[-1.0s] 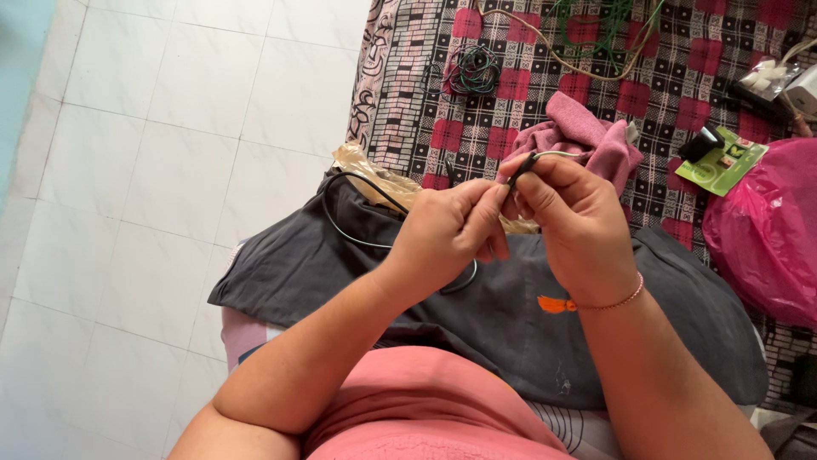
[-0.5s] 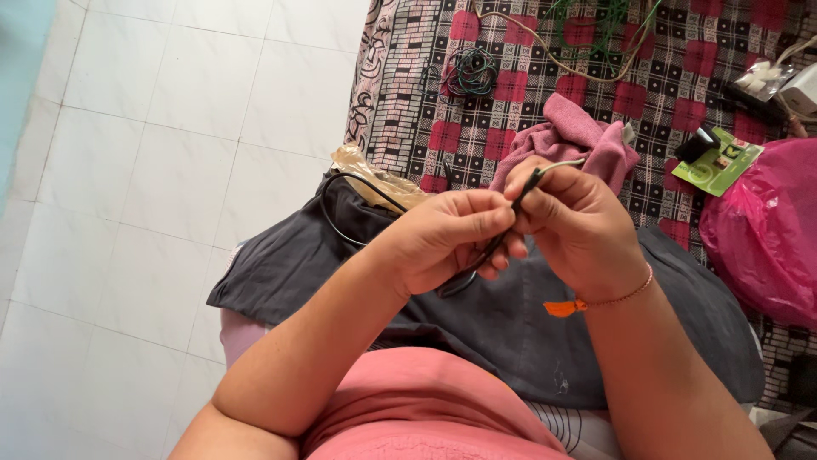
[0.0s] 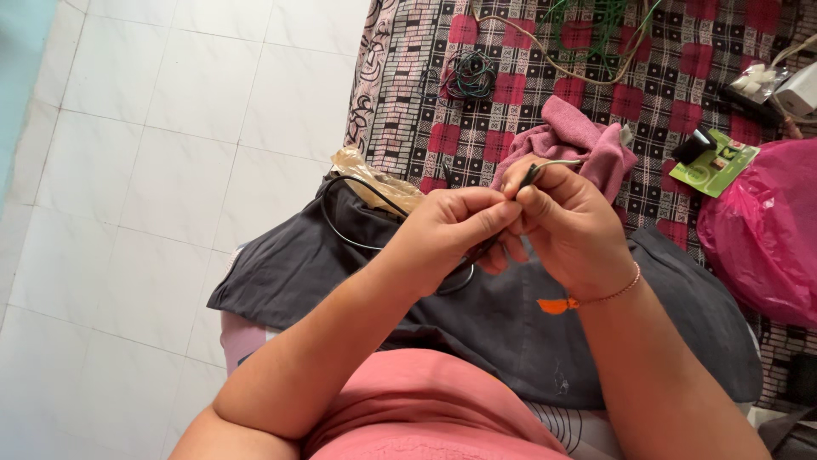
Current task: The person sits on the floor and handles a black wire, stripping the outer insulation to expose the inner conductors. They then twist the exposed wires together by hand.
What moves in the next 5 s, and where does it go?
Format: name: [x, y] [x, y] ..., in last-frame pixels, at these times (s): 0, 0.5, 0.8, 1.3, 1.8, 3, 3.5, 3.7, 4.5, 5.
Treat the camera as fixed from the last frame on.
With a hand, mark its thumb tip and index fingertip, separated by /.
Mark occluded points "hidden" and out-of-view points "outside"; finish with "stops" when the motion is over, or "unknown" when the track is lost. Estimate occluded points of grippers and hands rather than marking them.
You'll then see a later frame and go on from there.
black cable with exposed inner wires: [467, 262] [465, 266] [464, 269] [459, 275] [448, 242] [449, 241] [447, 243] [447, 240] [458, 269] [448, 262]
left hand: [504, 206]/[516, 227] [505, 209]/[514, 228] [506, 211]/[522, 206] [509, 218]/[517, 212] [501, 213]/[503, 197] [510, 210]/[509, 194] [508, 206]/[506, 193] [500, 205]/[500, 193] [502, 204]/[509, 198] [490, 186]/[509, 200]
right hand: [533, 190]/[514, 194] [532, 183]/[510, 194] [537, 180]/[513, 183] [546, 168]/[527, 173] [551, 168]/[531, 173] [554, 162]/[530, 169] [548, 160]/[515, 163] [557, 149]/[524, 147] [526, 174]/[509, 178] [542, 174]/[509, 173]

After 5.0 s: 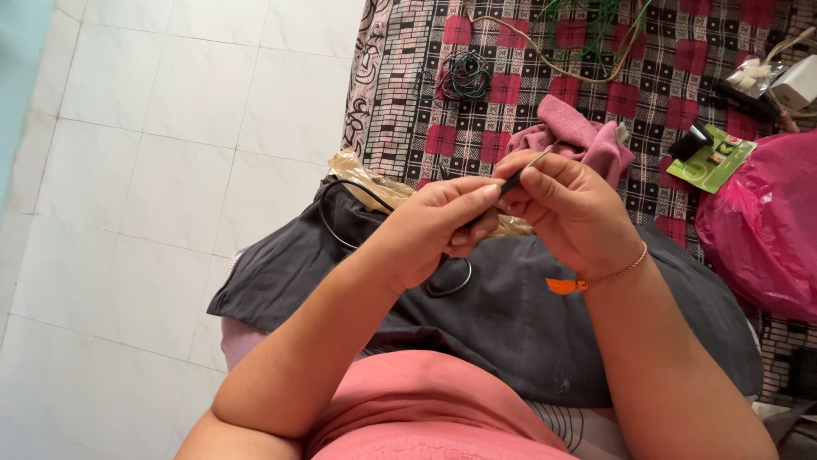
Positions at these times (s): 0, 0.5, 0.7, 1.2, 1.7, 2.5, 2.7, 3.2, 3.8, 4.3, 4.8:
black cable with exposed inner wires: [447, 263] [456, 262] [455, 263] [450, 202] [455, 201] [442, 206] [445, 206] outside outside outside outside
small coil of dark green wire: [465, 77] [465, 77] [465, 77] [465, 77] [465, 77] [465, 77] [465, 77] [465, 77] hidden hidden [472, 143]
left hand: [487, 186]/[506, 199] [502, 192]/[520, 198] [502, 185]/[521, 196] [460, 220]/[467, 224] [429, 223]/[421, 206] [419, 259]/[420, 243] [418, 261]/[429, 245] outside/[483, 3] outside [495, 81]/[480, 38] [473, 147]/[461, 128]
right hand: [538, 173]/[505, 173] [519, 182]/[518, 180] [524, 173]/[523, 176] [653, 99]/[644, 105] [726, 78]/[726, 84] [642, 69]/[652, 50] [633, 68]/[636, 48] [791, 43]/[770, 34] [717, 50]/[699, 41] [694, 47]/[675, 38] [647, 73]/[630, 68]

